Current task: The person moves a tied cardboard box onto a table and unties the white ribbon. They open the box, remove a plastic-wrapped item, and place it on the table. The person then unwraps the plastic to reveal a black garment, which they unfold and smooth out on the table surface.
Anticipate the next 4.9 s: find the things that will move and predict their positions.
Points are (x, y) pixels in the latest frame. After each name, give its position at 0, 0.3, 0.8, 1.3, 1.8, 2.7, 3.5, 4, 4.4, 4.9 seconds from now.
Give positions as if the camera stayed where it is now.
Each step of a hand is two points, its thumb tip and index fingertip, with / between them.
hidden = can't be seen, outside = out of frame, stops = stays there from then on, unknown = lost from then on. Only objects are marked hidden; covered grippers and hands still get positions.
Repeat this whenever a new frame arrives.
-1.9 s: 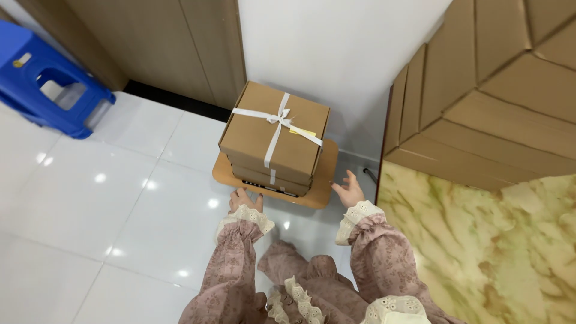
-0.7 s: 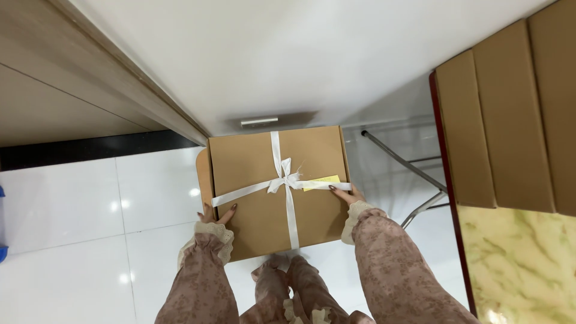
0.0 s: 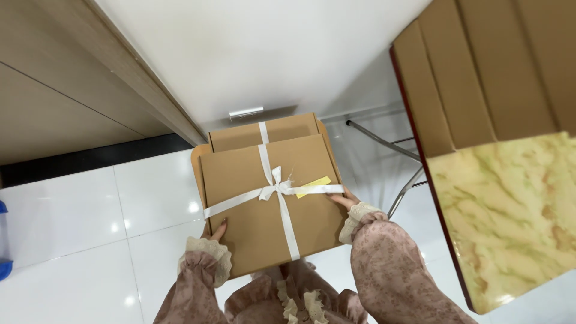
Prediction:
brown cardboard box: (274, 202) (278, 233) outside outside outside outside outside outside outside outside
white ribbon: (276, 188) (285, 222) outside outside outside outside outside outside outside outside
yellow paper tag: (313, 186) (324, 216) outside outside outside outside outside outside outside outside
left hand: (224, 243)/(223, 218) (221, 269)/(202, 259) outside outside outside outside/(527, 246) outside outside/(569, 127) outside outside
right hand: (321, 196)/(334, 181) (345, 233)/(342, 211) outside outside outside outside outside outside outside outside

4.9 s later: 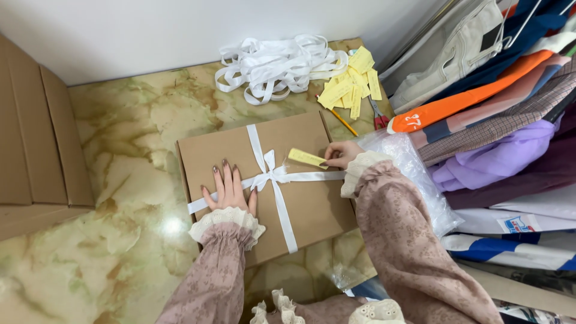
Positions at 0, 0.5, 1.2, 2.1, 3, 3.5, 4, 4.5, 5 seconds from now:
yellow paper tag: (308, 158) (357, 100) hidden hidden hidden hidden hidden hidden hidden
right hand: (325, 165)/(325, 159) (356, 97)/(362, 94) (287, 169)/(287, 159) (325, 124)/(327, 124) (293, 168)/(292, 168) (290, 157)/(286, 149) (292, 141)/(293, 139) (281, 188)/(279, 175) (283, 179)/(284, 176)

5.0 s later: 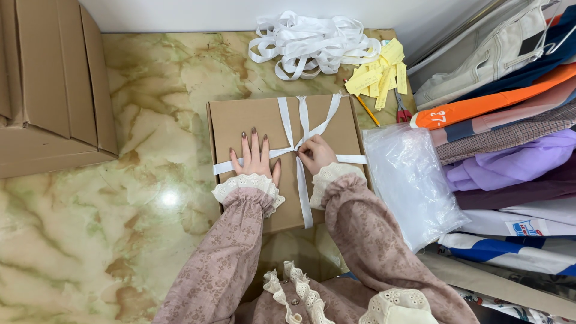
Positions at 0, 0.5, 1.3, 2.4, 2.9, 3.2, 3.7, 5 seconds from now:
white ribbon: (297, 148) (297, 147) (296, 150) (295, 151) (296, 158) (290, 170) (285, 162) (268, 185)
left hand: (279, 161)/(266, 137) (279, 161)/(265, 138) (279, 160)/(266, 137) (279, 160)/(266, 137) (279, 164)/(267, 136) (277, 159)/(267, 137) (274, 158)/(272, 143) (247, 193)/(241, 196)
right hand: (299, 155)/(302, 152) (298, 147)/(309, 167) (303, 172)/(308, 171) (306, 160)/(311, 151) (297, 166)/(303, 166) (298, 185)/(299, 181) (291, 151)/(285, 137) (308, 105)/(307, 95)

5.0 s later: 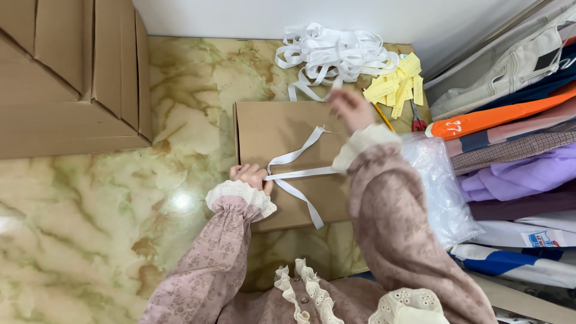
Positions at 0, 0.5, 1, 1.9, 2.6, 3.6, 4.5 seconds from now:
brown cardboard box: (304, 163) (309, 160) (316, 166) (301, 166) (297, 174) (336, 267) (336, 267)
white ribbon: (290, 174) (299, 166) (318, 168) (318, 138) (350, 104) (408, 48) (422, 64)
left hand: (269, 181)/(264, 183) (273, 174)/(266, 176) (271, 181)/(261, 183) (247, 164)/(232, 182) (252, 139)/(239, 161) (322, 109)/(322, 94) (340, 136)/(328, 149)
right hand: (332, 101)/(332, 93) (298, 204)/(304, 198) (371, 239)/(366, 229) (379, 119)/(379, 138) (445, 56)/(432, 101) outside/(489, 54) outside/(532, 30)

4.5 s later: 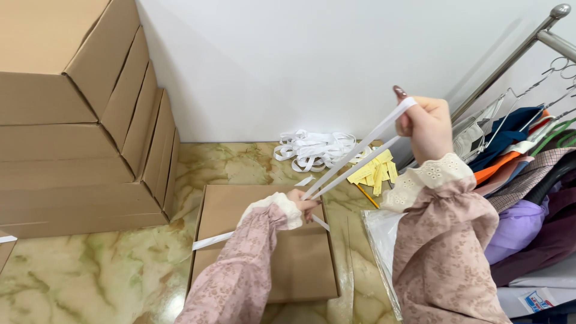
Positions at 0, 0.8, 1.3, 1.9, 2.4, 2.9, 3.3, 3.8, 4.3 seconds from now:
white ribbon: (360, 149) (378, 158) (383, 164) (330, 193) (306, 182) (331, 155) (310, 190) (303, 175) (306, 168)
left hand: (320, 205)/(312, 217) (290, 192)/(275, 203) (276, 185)/(260, 197) (291, 153)/(278, 177) (305, 161)/(290, 181) (259, 177)/(246, 195) (275, 155)/(268, 174) (283, 162)/(282, 175) (330, 219)/(322, 179)
right hand: (398, 94)/(404, 127) (460, 115)/(464, 137) (481, 131)/(482, 152) (375, 182)/(386, 164) (307, 178)/(307, 186) (402, 136)/(409, 156) (349, 188)/(351, 173) (302, 190)/(302, 195) (304, 167)/(308, 166)

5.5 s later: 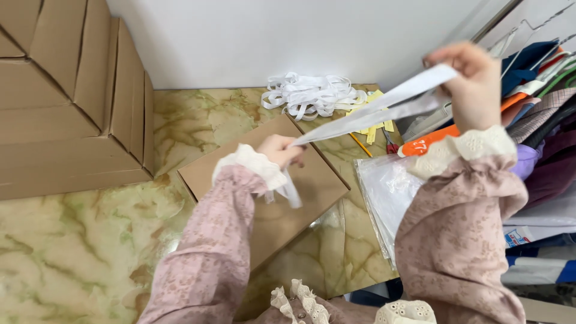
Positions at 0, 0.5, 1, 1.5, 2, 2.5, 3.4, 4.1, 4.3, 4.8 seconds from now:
brown cardboard box: (263, 185) (263, 185) (263, 185) (263, 185) (263, 185) (263, 185) (265, 187) (268, 170) (268, 168) (268, 174)
white ribbon: (373, 112) (304, 135) (305, 151) (329, 148) (348, 98) (321, 87) hidden hidden hidden hidden
left hand: (304, 150)/(303, 160) (310, 142)/(308, 148) (297, 141)/(302, 139) (275, 170)/(269, 156) (252, 160)/(236, 144) (255, 156)/(238, 140) (230, 233)/(207, 232) (234, 219)/(219, 219) (228, 219)/(214, 221) (221, 228)/(206, 230)
right hand: (433, 75)/(424, 59) (326, 177)/(328, 129) (300, 169)/(300, 177) (338, 154)/(338, 160) (363, 79)/(358, 81) (334, 72)/(335, 79) (327, 183)/(331, 184) (334, 194)/(346, 198) (334, 192)/(345, 195) (335, 198)/(352, 200)

